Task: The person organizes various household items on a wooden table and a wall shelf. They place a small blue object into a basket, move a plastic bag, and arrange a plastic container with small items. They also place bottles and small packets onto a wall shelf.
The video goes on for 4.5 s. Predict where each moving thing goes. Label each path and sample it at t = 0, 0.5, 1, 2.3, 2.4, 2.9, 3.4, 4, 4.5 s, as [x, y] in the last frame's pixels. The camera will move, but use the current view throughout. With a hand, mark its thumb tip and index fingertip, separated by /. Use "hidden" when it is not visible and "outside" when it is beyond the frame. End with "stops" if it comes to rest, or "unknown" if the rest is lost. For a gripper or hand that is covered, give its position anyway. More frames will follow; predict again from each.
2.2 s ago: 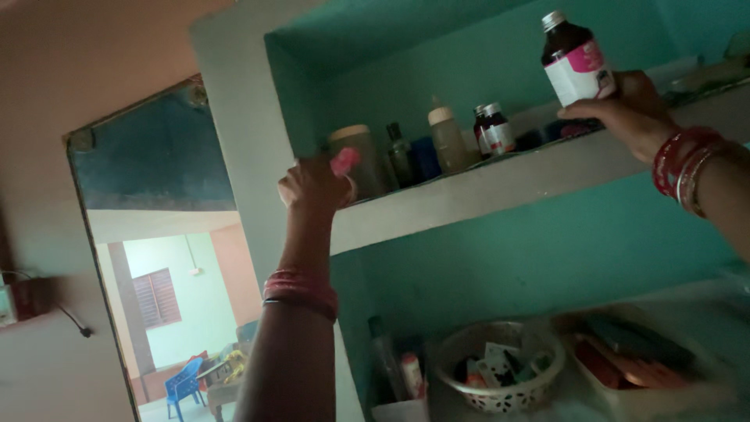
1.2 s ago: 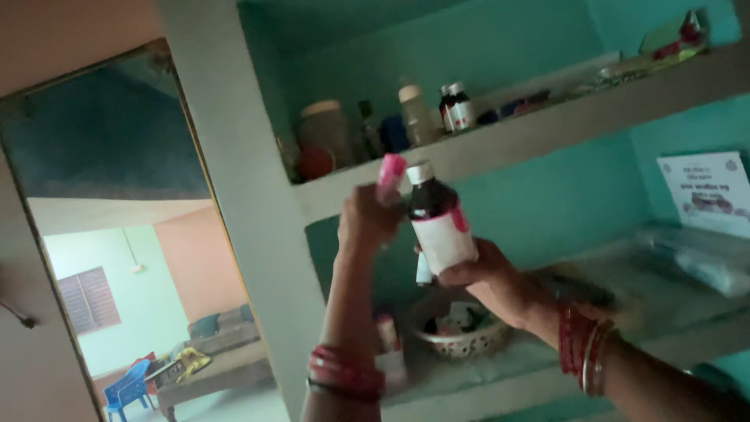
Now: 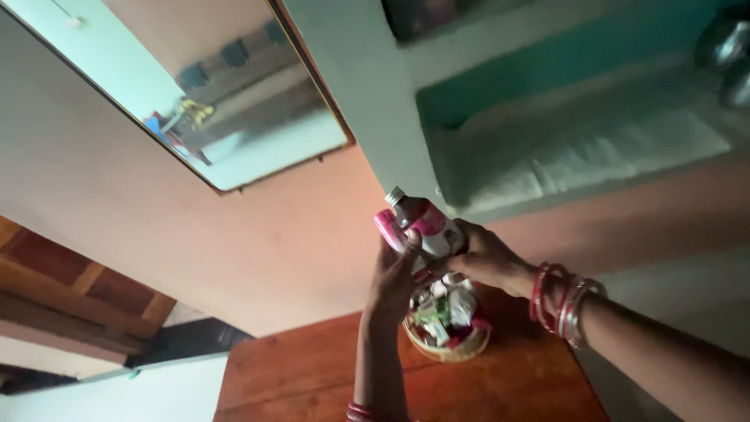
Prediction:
brown medicine bottle with pink and white label: [427, 226] [391, 269] [379, 286] [421, 309] [418, 306] [409, 286] [408, 287] [405, 309] [375, 281]
slim pink-capped bottle: [395, 237] [365, 269] [358, 277] [411, 290] [408, 287] [394, 271] [392, 270] [394, 289] [359, 266]
black plastic bag: hidden hidden hidden [463, 288] [463, 294] [459, 291] [455, 288] [440, 304] [418, 272]
clear plastic bag: [461, 305] [461, 305] [461, 305] [461, 305] [461, 305] [461, 305] [461, 305] [419, 259] [401, 273]
left hand: [413, 239]/[398, 216] [390, 276]/[382, 258] [379, 285]/[378, 273] [421, 313]/[423, 297] [421, 307]/[423, 287] [405, 293]/[416, 271] [403, 290]/[417, 275] [404, 307]/[411, 302] [370, 283]/[383, 269]
right hand: [435, 267]/[431, 236] [404, 318]/[396, 299] [419, 295]/[422, 290] [479, 270]/[478, 269] [469, 277]/[480, 278] [471, 295]/[468, 285] [481, 292]/[476, 290] [471, 300]/[455, 289] [452, 277]/[448, 265]

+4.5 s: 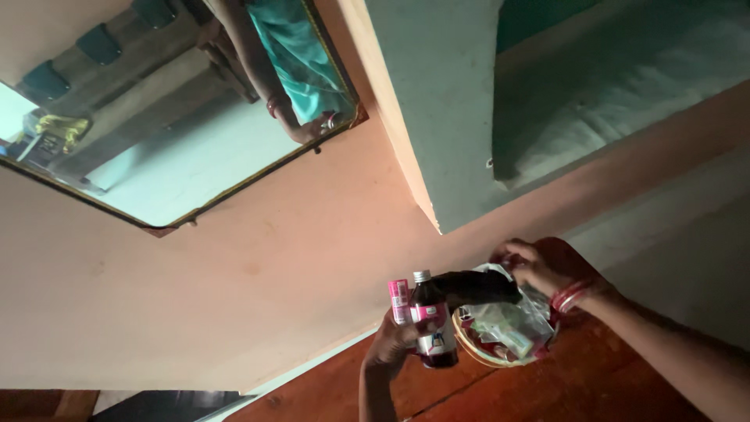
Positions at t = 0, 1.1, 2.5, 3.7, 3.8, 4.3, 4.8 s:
brown medicine bottle with pink and white label: [431, 321] [393, 322] [428, 295] hidden hidden hidden hidden
slim pink-capped bottle: [401, 305] [353, 312] [413, 308] hidden hidden hidden hidden
black plastic bag: [475, 288] [445, 283] [421, 301] [501, 317] [493, 304] [551, 262] outside
clear plastic bag: [511, 314] [570, 402] [570, 402] [570, 402] [570, 402] [570, 402] hidden
left hand: [433, 329]/[430, 299] [398, 329]/[393, 301] [403, 321]/[398, 312] [438, 359]/[454, 329] [448, 325]/[450, 321] [494, 262]/[487, 258] [748, 88]/[736, 89]
right hand: [509, 281]/[498, 267] [487, 290]/[444, 247] [475, 285]/[449, 264] [509, 229]/[495, 230] [518, 230]/[497, 225] [581, 200]/[566, 209] [740, 105]/[712, 86]

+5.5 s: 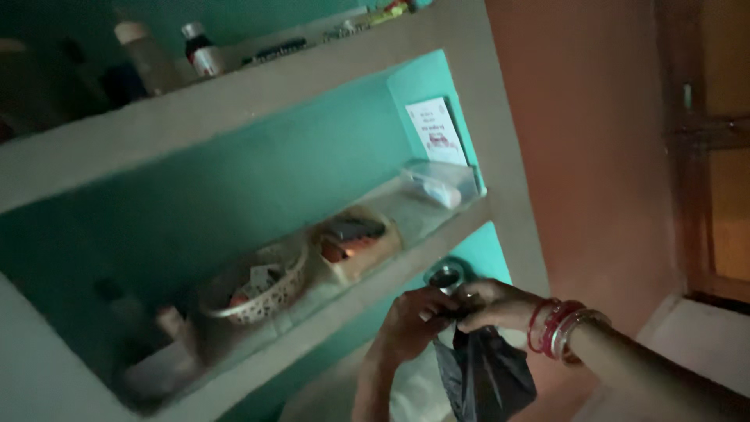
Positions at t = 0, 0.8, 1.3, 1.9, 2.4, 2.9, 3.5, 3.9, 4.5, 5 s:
black plastic bag: [484, 370] [471, 187] [469, 143] [448, 153] [430, 155] [432, 154] [452, 147] [447, 144] [444, 136] [440, 142]
silver and red pill blister strips: hidden hidden hidden hidden [344, 61] [384, 64] [396, 54] [394, 54] [392, 47] [388, 54]
left hand: [448, 322]/[454, 307] [338, 52]/[355, 36] [330, 59]/[332, 36] [354, 61]/[335, 63] [348, 67]/[333, 50] [373, 71]/[373, 59] [337, 76]/[316, 81] [337, 81]/[333, 68] [337, 74]/[332, 67] [316, 73]/[315, 71]
right hand: [461, 328]/[448, 309] [456, 165]/[433, 154] [439, 70]/[415, 47] [415, 72]/[400, 49] [421, 86]/[399, 65] [383, 72]/[386, 68] [404, 53]/[406, 64] [402, 52]/[398, 59] [400, 49]/[397, 59] [397, 51]/[395, 52]

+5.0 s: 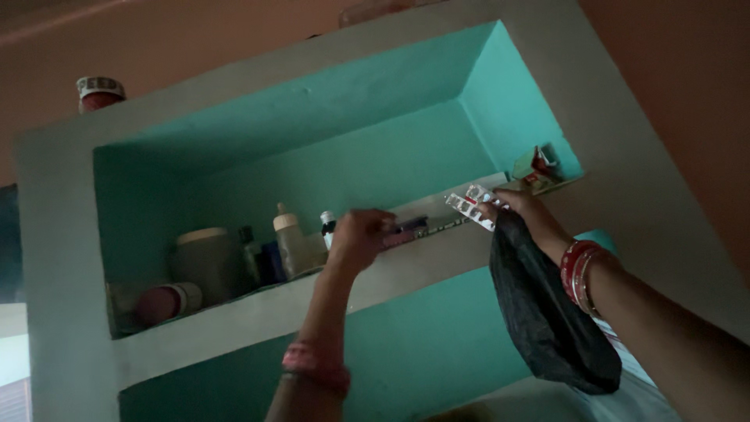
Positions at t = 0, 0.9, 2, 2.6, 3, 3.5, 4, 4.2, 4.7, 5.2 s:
black plastic bag: [546, 311] [599, 297] [596, 304] [591, 302] [550, 266] [588, 262] [608, 268] [604, 267] [587, 278] [602, 274]
silver and red pill blister strips: [473, 205] [519, 183] [503, 196] [498, 196] [499, 141] [504, 160] [523, 168] [516, 171] [502, 177] [509, 173]
dark green pill strip: hidden hidden [417, 202] [428, 184] [522, 154] [533, 166] [551, 171] [544, 173] [528, 184] [537, 174]
left hand: [392, 229]/[394, 225] [444, 197]/[428, 206] [391, 200]/[398, 196] [403, 190]/[404, 182] [472, 164]/[475, 164] [456, 201]/[445, 208] [424, 219]/[407, 227] [410, 226]/[410, 227] [408, 202]/[411, 192] [410, 196]/[406, 197]
right hand: [481, 205]/[486, 201] [532, 181]/[526, 199] [515, 195]/[510, 208] [512, 197]/[505, 207] [507, 159]/[508, 166] [541, 166]/[539, 179] [535, 166]/[530, 184] [537, 165]/[531, 184] [518, 172]/[513, 190] [524, 164]/[512, 184]

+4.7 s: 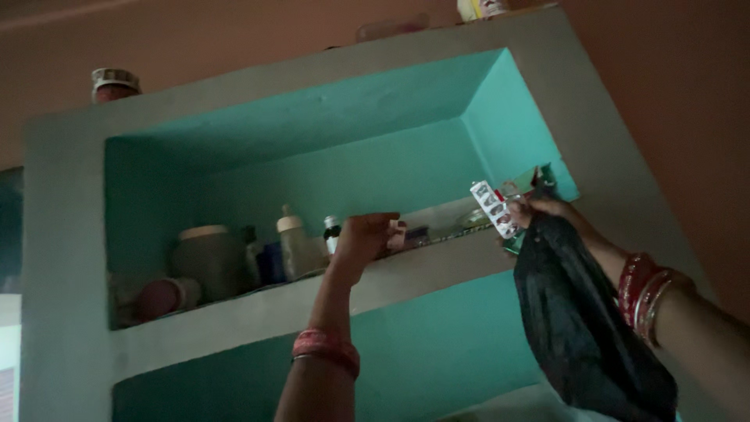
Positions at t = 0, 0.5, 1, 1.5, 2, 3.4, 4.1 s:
black plastic bag: [584, 322] [600, 321] [610, 315] [618, 309] [621, 298] [657, 300] [654, 329]
silver and red pill blister strips: [496, 207] [504, 205] [517, 195] [526, 188] [524, 183] [554, 177] [544, 208]
dark green pill strip: [523, 217] [534, 208] [549, 198] [559, 193] [557, 183] hidden hidden
lime green packet: [447, 220] [447, 220] [447, 220] [433, 184] [422, 195] [509, 204] [523, 228]
small green and red carton: [459, 193] [459, 193] [459, 193] [459, 193] [459, 193] [432, 209] [418, 211]
left hand: [396, 228]/[400, 216] [399, 218]/[394, 219] [445, 207]/[442, 200] [432, 187]/[428, 192] [422, 194]/[422, 193] [441, 216]/[436, 214] [413, 212]/[408, 212]
right hand: [513, 205]/[507, 221] [520, 198]/[506, 216] [531, 193]/[526, 213] [534, 193]/[528, 211] [538, 190]/[531, 209] [549, 190]/[543, 208] [545, 194]/[539, 211]

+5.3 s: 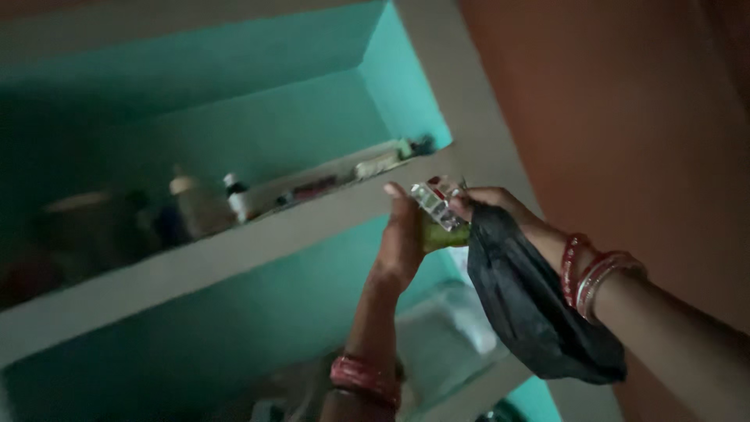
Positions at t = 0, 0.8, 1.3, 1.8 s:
black plastic bag: [533, 302] outside outside outside
silver and red pill blister strips: [438, 203] outside outside outside
lime green packet: [443, 232] outside outside outside
left hand: [395, 191]/[438, 187] outside outside outside
right hand: [452, 199]/[446, 213] outside outside outside

